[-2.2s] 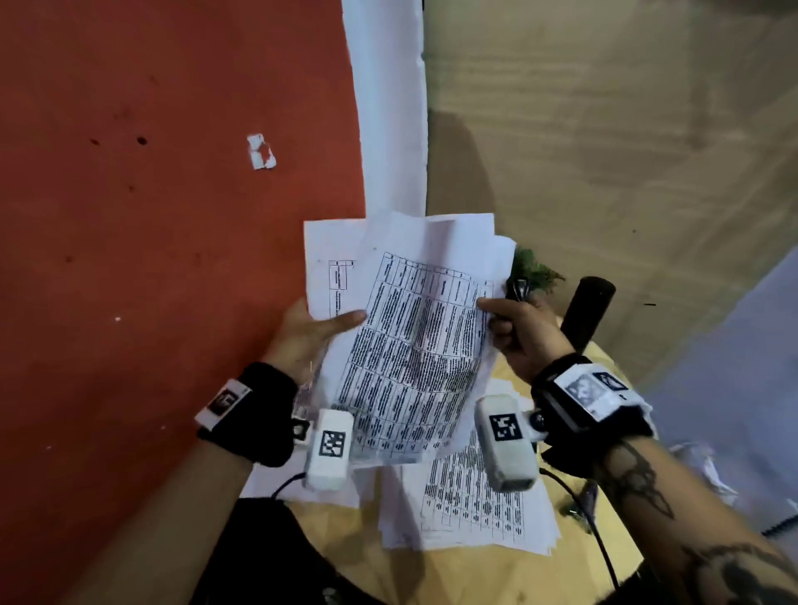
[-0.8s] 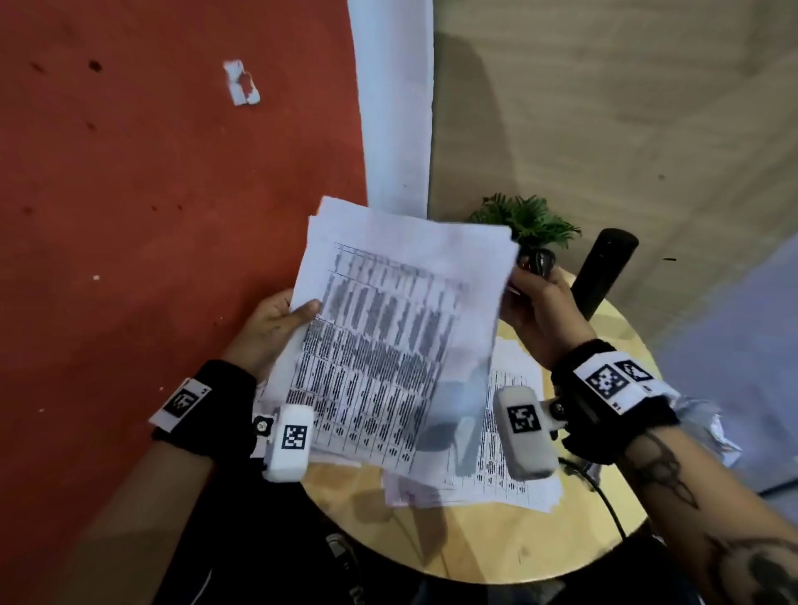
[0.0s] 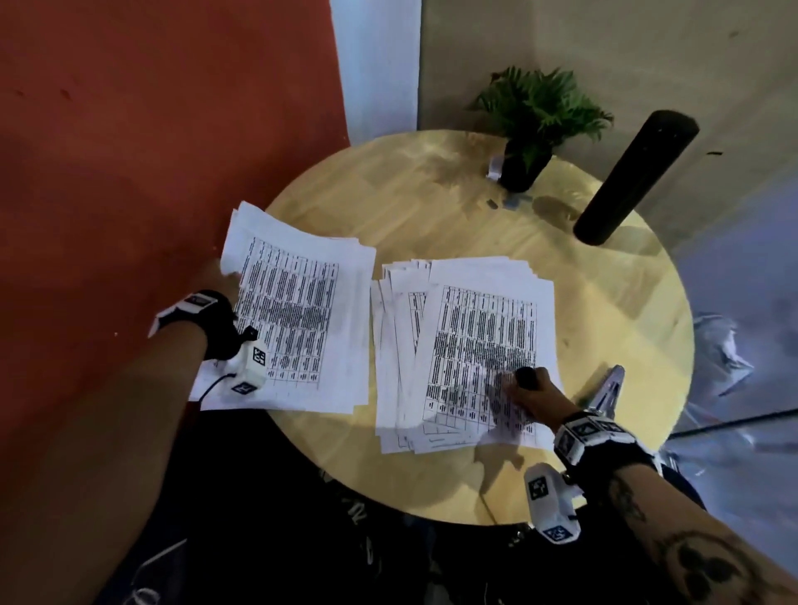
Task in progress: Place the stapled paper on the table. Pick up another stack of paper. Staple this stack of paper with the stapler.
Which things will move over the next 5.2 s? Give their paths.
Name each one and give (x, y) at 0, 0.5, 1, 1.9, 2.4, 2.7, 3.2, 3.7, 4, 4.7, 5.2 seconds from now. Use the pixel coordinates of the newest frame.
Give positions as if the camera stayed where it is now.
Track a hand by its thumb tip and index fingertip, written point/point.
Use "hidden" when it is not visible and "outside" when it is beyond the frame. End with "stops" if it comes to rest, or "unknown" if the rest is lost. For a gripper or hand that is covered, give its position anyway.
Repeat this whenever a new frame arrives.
small black stapler: (526, 378) (525, 375) (523, 375) (573, 357) (677, 285) (776, 190) (697, 155) outside outside (747, 175) (739, 174)
stack of printed paper: (480, 358) (480, 358) (480, 358) (488, 336) (520, 277) (524, 310) (555, 290) (630, 297) (632, 325) (637, 416) (622, 409)
left hand: (240, 273)/(214, 265) (428, 301)/(407, 294) (454, 318)/(403, 297) (453, 299)/(444, 293) (459, 254)/(467, 235) (461, 244)/(478, 215) (499, 253)/(470, 231) (626, 149)/(563, 108) (622, 146)/(608, 140) outside/(632, 128) outside/(591, 133)
right hand: (504, 383)/(520, 378) (500, 384)/(519, 378) (500, 381)/(515, 375) (562, 331)/(557, 340) (642, 271)/(661, 245) (689, 212)/(700, 163) (632, 220)/(603, 178) (752, 218)/(662, 144) (777, 135)/outside (687, 213)/(718, 51) (703, 202)/(698, 69)

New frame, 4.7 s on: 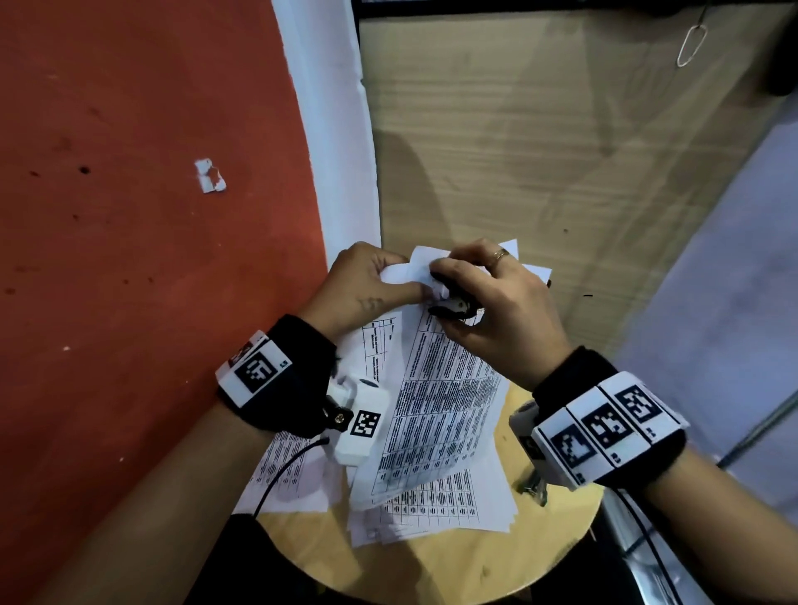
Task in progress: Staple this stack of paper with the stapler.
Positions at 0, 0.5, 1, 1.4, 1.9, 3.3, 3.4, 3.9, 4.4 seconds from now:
stack of printed paper: (433, 387) (432, 388) (430, 389) (427, 390) (426, 390) (405, 348) (403, 348) (419, 346) (429, 374)
left hand: (452, 287)/(428, 288) (449, 290)/(419, 290) (447, 295)/(425, 294) (442, 301)/(427, 300) (427, 298)/(438, 287) (400, 285)/(380, 279) (405, 286)/(384, 279) (430, 282)/(403, 287) (435, 288)/(421, 290)
right hand: (442, 314)/(434, 268) (446, 310)/(428, 273) (443, 312)/(427, 280) (446, 317)/(431, 286) (436, 308)/(430, 278) (444, 330)/(433, 284) (441, 329)/(431, 283) (435, 317)/(433, 274) (429, 309)/(423, 273)

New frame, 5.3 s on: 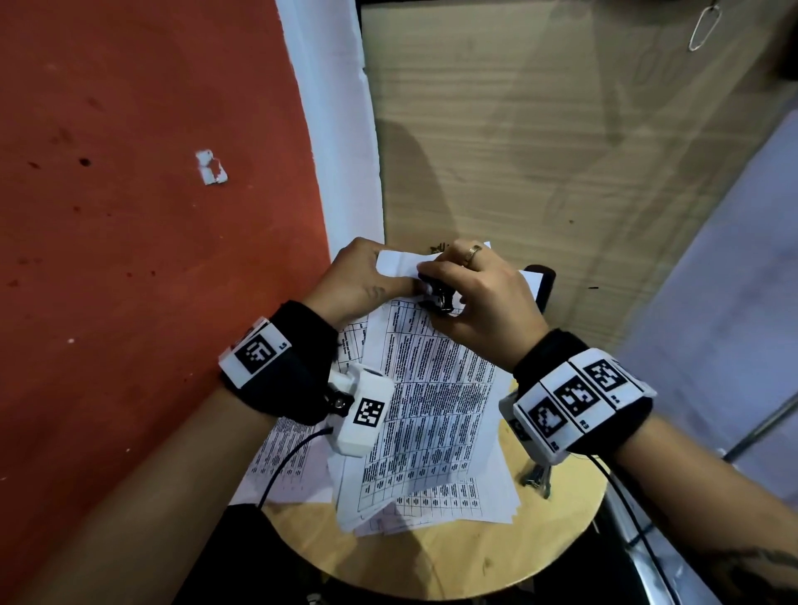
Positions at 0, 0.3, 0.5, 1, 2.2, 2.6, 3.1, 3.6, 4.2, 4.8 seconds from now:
small black stapler: (439, 294) (437, 294) (438, 294) (448, 287) (458, 259) (424, 281) (453, 263) (481, 307) (491, 302) (479, 286)
stack of printed paper: (430, 389) (430, 390) (425, 387) (437, 379) (429, 356) (442, 379) (444, 360) (421, 325) (385, 337) (362, 325)
left hand: (443, 292)/(437, 264) (430, 288)/(429, 273) (434, 280)/(430, 266) (417, 289)/(422, 267) (422, 262)/(418, 274) (411, 261)/(411, 263) (420, 272)/(426, 261) (393, 254)/(392, 247) (354, 256)/(360, 234) (317, 316)/(303, 295)
right hand: (434, 311)/(423, 273) (426, 295)/(420, 273) (425, 292)/(420, 273) (424, 300)/(424, 260) (422, 268)/(444, 243) (413, 280)/(417, 245) (433, 270)/(436, 241) (466, 326)/(464, 303) (454, 318)/(476, 296) (435, 297)/(455, 283)

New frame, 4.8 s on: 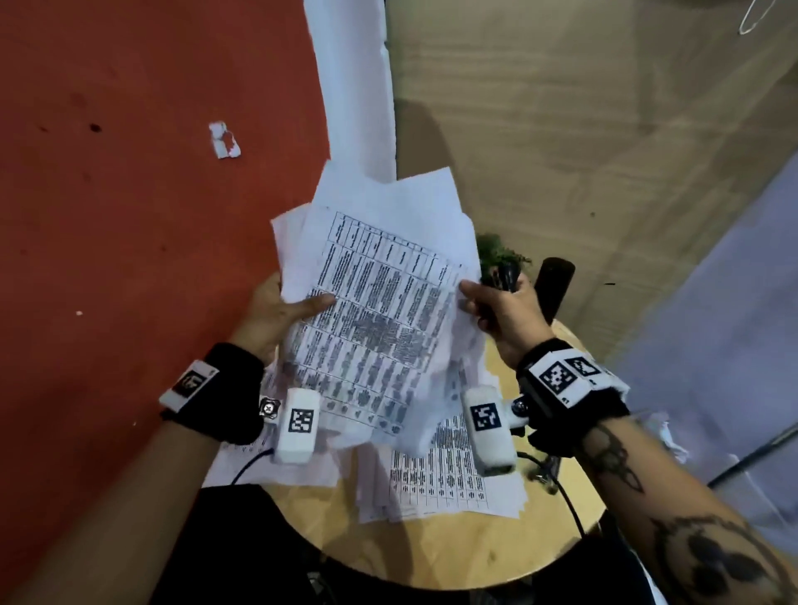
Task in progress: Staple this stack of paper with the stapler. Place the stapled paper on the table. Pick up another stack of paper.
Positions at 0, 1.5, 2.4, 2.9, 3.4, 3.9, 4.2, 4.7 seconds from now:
small black stapler: (504, 277) (490, 452) (488, 453) (533, 375) (558, 315) (588, 319) (629, 283) (476, 255)
stack of printed paper: (378, 312) (300, 447) stops
stack of printed paper: (436, 474) (436, 474) (434, 450) (440, 398) (454, 316) (465, 319) (462, 328) (447, 332)
left hand: (333, 300)/(318, 278) (396, 394)/(377, 380) (409, 397)/(383, 401) (405, 365)/(406, 347) (401, 288)/(378, 268) (434, 267)/(431, 246) (430, 257)/(434, 239) (436, 237)/(432, 218)
right hand: (457, 286)/(478, 272) (472, 468)/(489, 452) (473, 466)/(490, 453) (510, 367)/(513, 372) (548, 301)/(532, 296) (584, 306)/(561, 293) (583, 261)/(613, 269) (444, 270)/(466, 212)

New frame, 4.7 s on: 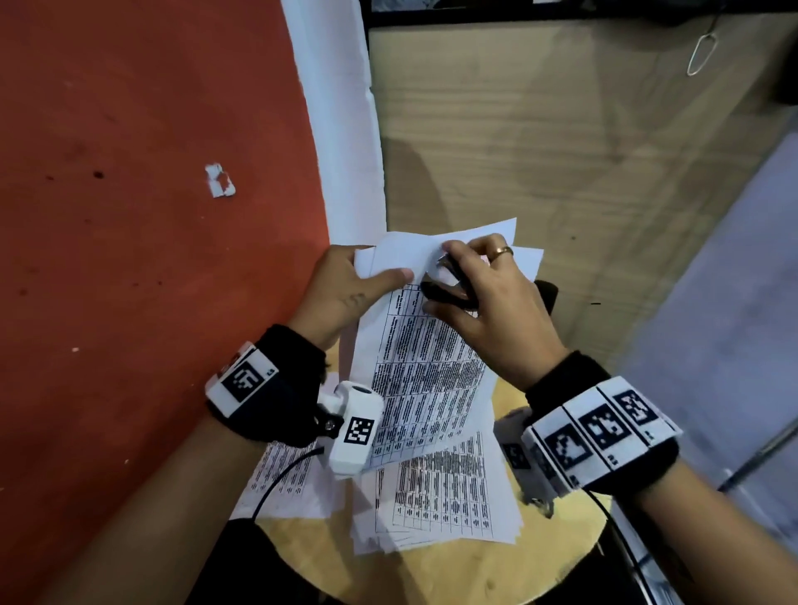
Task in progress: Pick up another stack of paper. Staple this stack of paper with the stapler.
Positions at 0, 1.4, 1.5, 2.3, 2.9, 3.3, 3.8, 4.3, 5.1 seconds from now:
small black stapler: (451, 283) (439, 287) (440, 288) (468, 273) (470, 293) (472, 292) (475, 284) (453, 291) (449, 297)
stack of printed paper: (426, 355) (418, 381) (417, 381) (441, 355) (412, 339) (431, 337) (435, 369) (434, 387) (435, 387)
left hand: (413, 268)/(410, 250) (437, 273)/(429, 267) (435, 275)/(429, 266) (411, 261)/(419, 248) (417, 259)/(413, 257) (432, 290)/(414, 229) (429, 295)/(425, 289) (454, 293)/(440, 284) (453, 291)/(443, 285)
right hand: (422, 298)/(440, 245) (449, 303)/(426, 273) (447, 304)/(426, 279) (453, 284)/(443, 248) (455, 323)/(439, 275) (453, 332)/(440, 283) (466, 306)/(449, 258) (463, 307)/(431, 272) (451, 303)/(436, 283)

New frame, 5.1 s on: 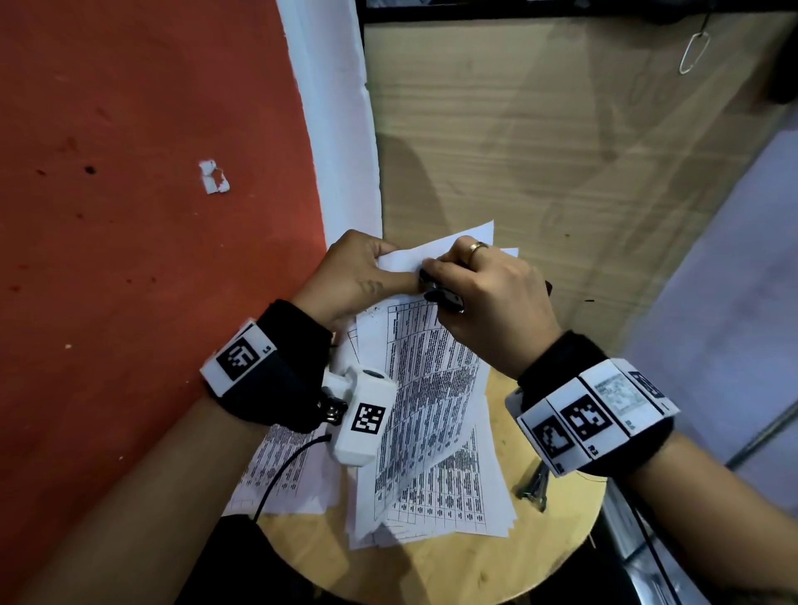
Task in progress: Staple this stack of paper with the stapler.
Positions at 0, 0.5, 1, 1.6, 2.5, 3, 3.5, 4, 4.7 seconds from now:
small black stapler: (441, 292) (458, 286) (471, 282) (470, 288) (464, 296) (471, 291) (466, 295) (456, 310) (452, 307)
stack of printed paper: (426, 380) (420, 374) (435, 373) (439, 380) (438, 363) (441, 384) (434, 380) (426, 372) (436, 384)
left hand: (444, 285)/(436, 280) (423, 288)/(436, 278) (433, 286)/(449, 273) (429, 289)/(443, 281) (443, 269)/(437, 278) (438, 283)/(448, 281) (441, 284)/(439, 285) (436, 288)/(422, 306) (437, 288)/(433, 296)
right hand: (444, 298)/(428, 279) (440, 292)/(427, 261) (450, 294)/(441, 255) (444, 295)/(438, 260) (447, 305)/(441, 267) (437, 315)/(444, 269) (431, 313)/(435, 278) (435, 329)/(441, 292) (424, 320)/(443, 294)

